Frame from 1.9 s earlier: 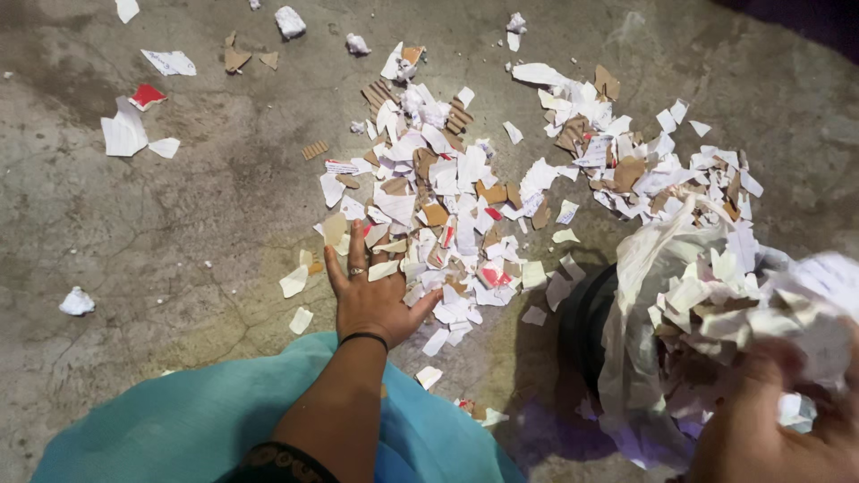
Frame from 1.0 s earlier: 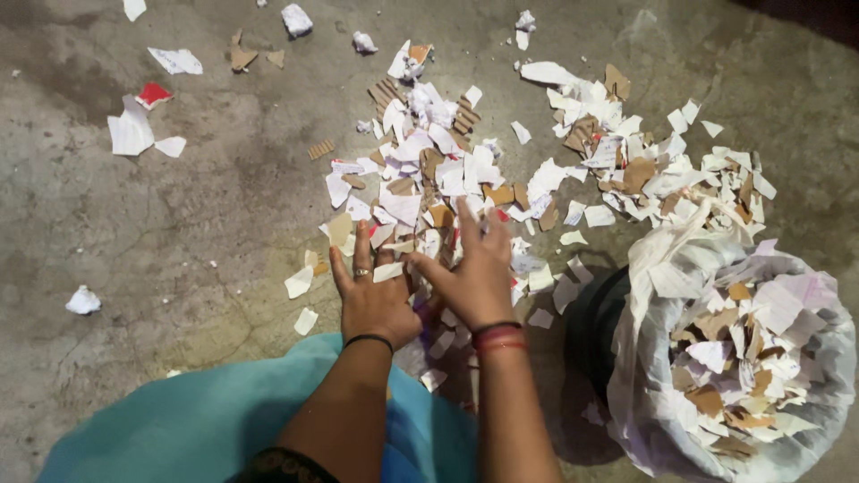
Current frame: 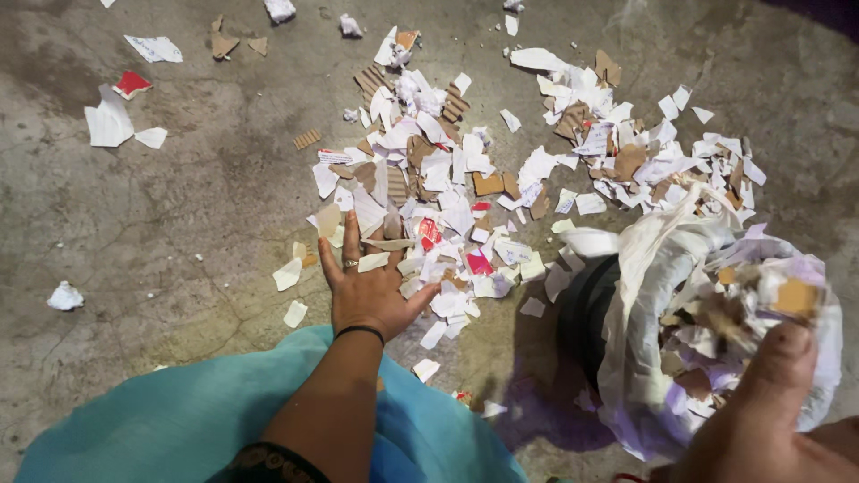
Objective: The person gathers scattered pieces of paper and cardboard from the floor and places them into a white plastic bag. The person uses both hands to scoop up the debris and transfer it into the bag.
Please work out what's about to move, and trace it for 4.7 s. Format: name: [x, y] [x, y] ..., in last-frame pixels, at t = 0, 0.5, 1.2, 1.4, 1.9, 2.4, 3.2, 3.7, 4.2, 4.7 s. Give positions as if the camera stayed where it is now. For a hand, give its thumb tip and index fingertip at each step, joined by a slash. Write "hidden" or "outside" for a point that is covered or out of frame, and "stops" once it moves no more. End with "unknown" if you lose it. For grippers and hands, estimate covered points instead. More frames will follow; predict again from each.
bunch of paper and cardboard scraps: [765, 298] [429, 225] [580, 253] [727, 304] [428, 254] [526, 244] [412, 123] [453, 205] [774, 326] [448, 217]
left hand: [440, 283]/[402, 229] [421, 293]/[395, 237] [437, 291]/[400, 235] [433, 288]/[398, 236] [418, 291]/[397, 231] [440, 301]/[397, 231] [424, 305]/[394, 258] [432, 299]/[403, 234] [445, 296]/[406, 236] [426, 297]/[401, 231]
right hand: [733, 311]/[787, 297] [400, 238]/[417, 197] [580, 270]/[579, 252] [694, 308]/[735, 294] [420, 275]/[428, 247] [556, 260]/[562, 242] [371, 166]/[400, 104] [454, 218]/[446, 183] [744, 326]/[813, 309] [428, 239]/[439, 188]

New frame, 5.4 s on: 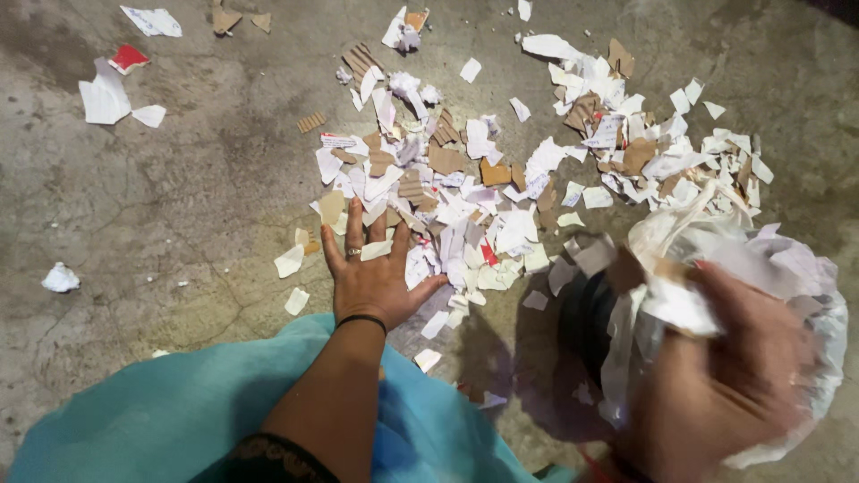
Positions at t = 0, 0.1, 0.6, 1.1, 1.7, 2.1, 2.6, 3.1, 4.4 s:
bunch of paper and cardboard scraps: [678, 298] [785, 341] [466, 245] [458, 236] [460, 228] [469, 229] [467, 236] [731, 376] [745, 348]
right hand: [679, 310]/[697, 289] [783, 349]/[805, 329] [453, 273]/[488, 224] [447, 252]/[450, 238] [627, 344]/[672, 339] [432, 258]/[461, 207] [474, 255]/[472, 234] [704, 358]/[779, 349] [776, 356]/[740, 330]

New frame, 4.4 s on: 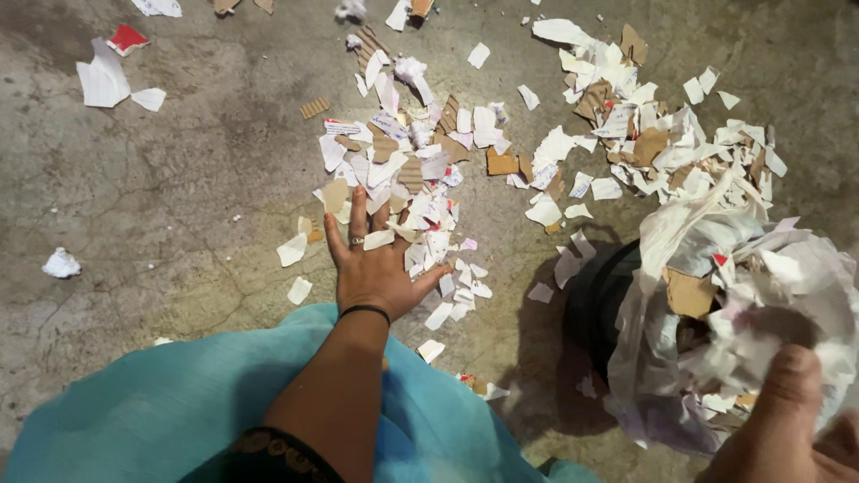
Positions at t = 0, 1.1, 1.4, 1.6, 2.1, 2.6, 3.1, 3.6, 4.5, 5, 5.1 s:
bunch of paper and cardboard scraps: [758, 335] [426, 218] [425, 225] [430, 235] [703, 326] [774, 362] [747, 242] [736, 243] [769, 251] [716, 292] [635, 297]
left hand: [449, 270]/[422, 214] [407, 257]/[411, 194] [413, 250]/[409, 190] [429, 260]/[410, 196] [429, 210]/[428, 192] [423, 186]/[433, 157] [747, 293]/[750, 237] [710, 380]/[773, 304] [800, 308]/[789, 289] [676, 325]/[767, 273] [584, 305]/[705, 257]
right hand: [792, 343]/[755, 317] [414, 244]/[428, 187] [423, 234]/[424, 213] [447, 240]/[443, 222] [722, 329]/[747, 304] [802, 359]/[826, 343] outside [760, 262]/[759, 245] [846, 245]/[791, 261] [750, 313]/[785, 241] [639, 306]/[691, 235]

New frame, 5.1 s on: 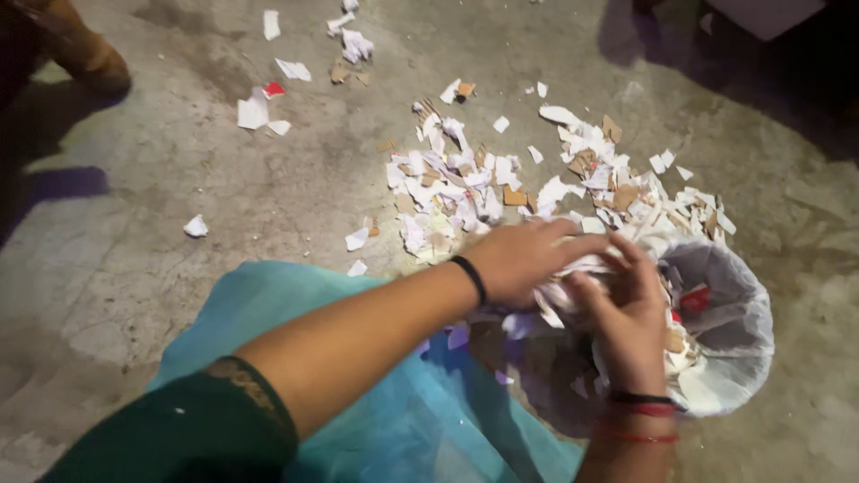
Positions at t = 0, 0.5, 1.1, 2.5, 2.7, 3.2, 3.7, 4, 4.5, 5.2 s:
bunch of paper and cardboard scraps: [580, 279] [471, 261] [457, 239] [493, 290] [497, 294] [656, 290] [479, 267] [471, 272] [470, 268] [534, 290]
left hand: [548, 288]/[611, 241] [436, 275]/[459, 220] [446, 256]/[454, 213] [440, 335]/[421, 237] [436, 336]/[419, 240] [434, 338]/[421, 243] [438, 333]/[423, 240] [451, 285]/[455, 214] [455, 259]/[455, 255] [517, 293]/[532, 256]
right hand: [580, 278]/[607, 235] [487, 306]/[525, 265] [611, 296]/[621, 287] [489, 303]/[494, 283] [497, 300]/[502, 284] [670, 310]/[687, 300] [465, 285]/[487, 247] [474, 283]/[479, 269] [478, 289]/[478, 278] [590, 322]/[600, 310]

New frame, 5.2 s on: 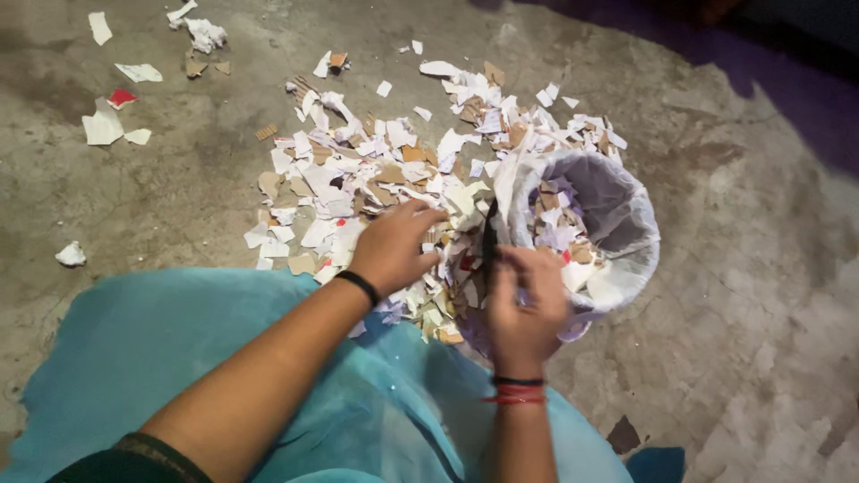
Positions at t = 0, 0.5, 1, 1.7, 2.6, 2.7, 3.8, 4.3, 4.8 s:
bunch of paper and cardboard scraps: [450, 248] [403, 233] [460, 212] [536, 220] [639, 200] [643, 194] [387, 256] [399, 267] [483, 262]
left hand: [438, 256]/[444, 216] [379, 243]/[391, 224] [418, 197]/[433, 174] [578, 236]/[565, 204] [627, 230]/[618, 224] [619, 233]/[622, 206] [384, 318]/[342, 229] [374, 322]/[343, 249] [371, 320]/[344, 254]
right hand: [504, 264]/[509, 251] [418, 264]/[420, 243] [491, 234]/[493, 223] [543, 219]/[553, 206] [655, 181]/[646, 189] [660, 190]/[649, 179] [406, 278]/[415, 248] [423, 265]/[421, 255] [477, 253]/[482, 235]

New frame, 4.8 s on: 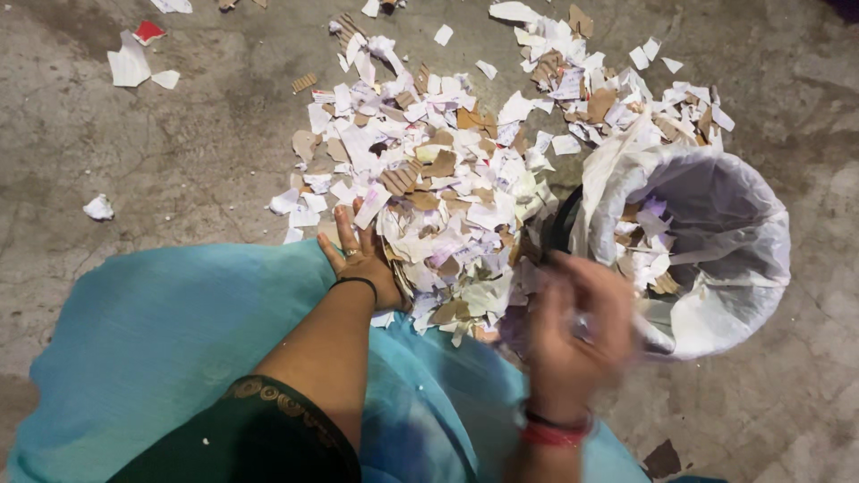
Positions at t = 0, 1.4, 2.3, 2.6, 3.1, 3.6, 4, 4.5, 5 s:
bunch of paper and cardboard scraps: [564, 288] [426, 259] [451, 249] [472, 249] [659, 256] [417, 249] [470, 243] [441, 265] [523, 281]
left hand: [409, 304]/[387, 228] [419, 285]/[399, 243] [415, 292]/[396, 242] [414, 297]/[393, 262] [415, 294]/[394, 275] [407, 307]/[395, 248] [419, 313]/[400, 259] [411, 303]/[405, 259] [403, 299]/[397, 264]
right hand: [555, 273]/[567, 255] [420, 280]/[424, 261] [477, 264]/[494, 232] [455, 271]/[464, 243] [659, 283]/[672, 263] [397, 291]/[393, 259] [447, 270]/[466, 240] [436, 282]/[450, 254] [533, 275]/[546, 255]

